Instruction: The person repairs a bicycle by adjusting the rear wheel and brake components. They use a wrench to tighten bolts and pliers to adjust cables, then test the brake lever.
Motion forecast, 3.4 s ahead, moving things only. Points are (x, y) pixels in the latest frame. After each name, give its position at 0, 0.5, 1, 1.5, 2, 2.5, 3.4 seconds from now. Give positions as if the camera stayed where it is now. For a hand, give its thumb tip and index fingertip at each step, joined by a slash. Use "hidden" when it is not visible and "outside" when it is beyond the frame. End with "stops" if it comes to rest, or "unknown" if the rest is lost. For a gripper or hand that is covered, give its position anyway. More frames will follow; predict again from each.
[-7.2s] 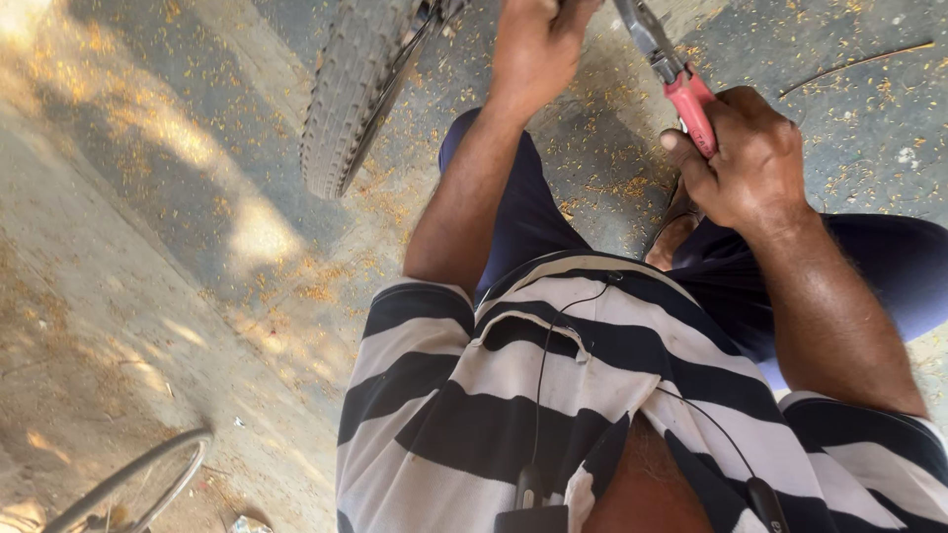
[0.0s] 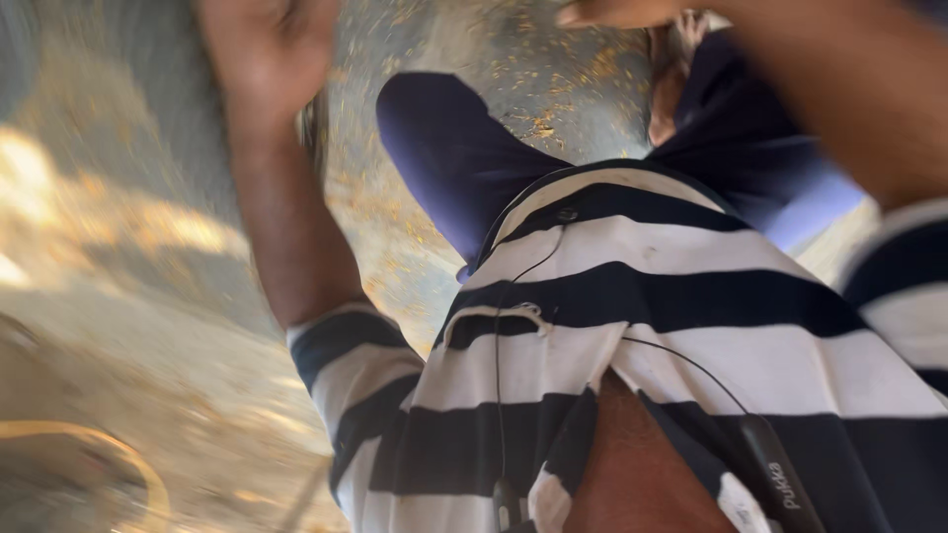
red-handled pliers: hidden (562, 70) (582, 69) stops
left hand: outside/(303, 9) outside outside outside outside outside outside
right hand: (594, 23)/outside (557, 70)/(576, 55) outside outside outside outside outside

